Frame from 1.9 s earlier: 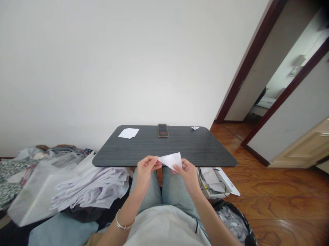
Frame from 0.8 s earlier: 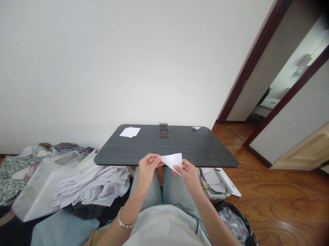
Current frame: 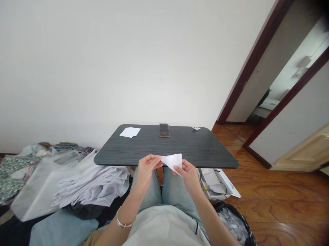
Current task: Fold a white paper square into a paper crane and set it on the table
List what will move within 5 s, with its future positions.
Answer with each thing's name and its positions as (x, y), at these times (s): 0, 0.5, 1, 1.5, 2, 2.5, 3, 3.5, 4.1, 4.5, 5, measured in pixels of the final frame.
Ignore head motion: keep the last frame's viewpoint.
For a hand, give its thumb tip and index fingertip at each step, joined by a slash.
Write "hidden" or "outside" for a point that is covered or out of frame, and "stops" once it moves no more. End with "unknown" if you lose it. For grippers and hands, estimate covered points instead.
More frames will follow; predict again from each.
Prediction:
white paper folded into a large triangle: (173, 161) (173, 160) (172, 159) (168, 158) (162, 157) (164, 156) stops
left hand: (162, 157)/(161, 160) (155, 153)/(160, 155) (162, 160)/(159, 159) (163, 163)/(160, 162) (158, 158)/(154, 157) (168, 174)/(171, 163) (168, 173)/(170, 162) stops
right hand: (174, 166)/(174, 163) (174, 166)/(175, 163) (175, 165)/(178, 157) (175, 161)/(176, 165) (172, 159)/(173, 158) (174, 157)/(174, 156) (174, 157)/(173, 156) (176, 162)/(172, 158) (173, 168)/(171, 161) (173, 168)/(172, 161) (171, 169)/(169, 161)

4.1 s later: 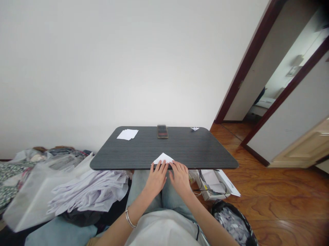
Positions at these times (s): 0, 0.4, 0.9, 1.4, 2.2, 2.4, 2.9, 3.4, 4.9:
left hand: (166, 176)/(169, 164) (165, 176)/(169, 164) (165, 176)/(167, 163) (165, 175)/(167, 164) (162, 174)/(166, 164) (161, 174)/(163, 164) (160, 175)/(163, 164) (163, 174)/(164, 162) (159, 173)/(163, 162)

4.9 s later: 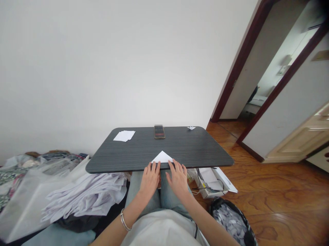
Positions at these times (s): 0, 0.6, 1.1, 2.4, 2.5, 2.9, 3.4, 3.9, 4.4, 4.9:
white paper folded into a large triangle: (162, 157) (165, 161) (165, 165) (161, 165) (161, 165) (160, 164) (160, 165) (162, 165) (163, 165) (167, 163)
left hand: (157, 174)/(160, 163) (164, 168)/(166, 164) (162, 176)/(165, 171) (165, 171)/(166, 175) (165, 171)/(166, 177) (163, 169)/(164, 176) (162, 169)/(162, 176) (163, 170)/(164, 176) (163, 171)/(162, 177) (160, 169)/(159, 172)
right hand: (169, 172)/(169, 162) (179, 167)/(176, 169) (174, 167)/(171, 172) (171, 166)/(170, 173) (172, 165)/(170, 173) (175, 163)/(170, 171) (174, 165)/(174, 172) (171, 168)/(171, 171) (172, 167)/(173, 173) (172, 168)/(173, 173)

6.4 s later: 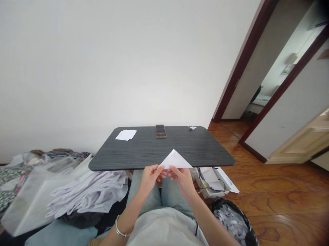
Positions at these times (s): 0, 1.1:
right hand: (170, 166)/(169, 169) (181, 160)/(179, 164)

